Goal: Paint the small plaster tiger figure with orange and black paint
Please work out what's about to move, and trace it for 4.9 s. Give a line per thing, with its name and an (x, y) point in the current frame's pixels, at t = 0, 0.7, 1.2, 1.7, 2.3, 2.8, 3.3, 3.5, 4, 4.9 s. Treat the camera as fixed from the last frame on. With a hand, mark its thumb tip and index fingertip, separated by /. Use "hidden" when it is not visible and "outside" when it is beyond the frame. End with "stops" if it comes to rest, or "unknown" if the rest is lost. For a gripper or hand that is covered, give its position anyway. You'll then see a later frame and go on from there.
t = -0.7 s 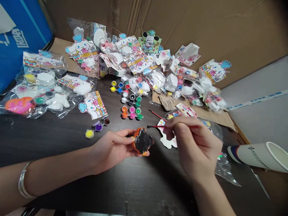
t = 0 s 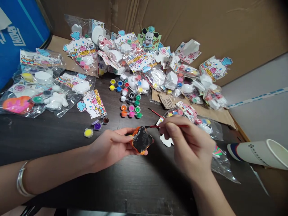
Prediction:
thin red paintbrush: (163, 127) (172, 136) (167, 133) (165, 134) (170, 141) (168, 142) (170, 140) (168, 127) (163, 139) (168, 124)
left hand: (136, 138)/(148, 134) (139, 141)/(146, 136) (140, 141)/(145, 137) (140, 142)/(143, 134) (143, 140)/(140, 130) (143, 140)/(140, 131) (142, 139)/(140, 129) (138, 138)/(142, 131) (136, 137)/(143, 135) (138, 139)/(142, 137)
right hand: (171, 124)/(163, 133) (182, 130)/(170, 136) (169, 132)/(161, 139) (168, 131)/(161, 140) (172, 138)/(163, 143) (169, 141)/(160, 144) (172, 137)/(164, 142) (173, 131)/(166, 137) (170, 136)/(163, 144) (175, 125)/(167, 131)

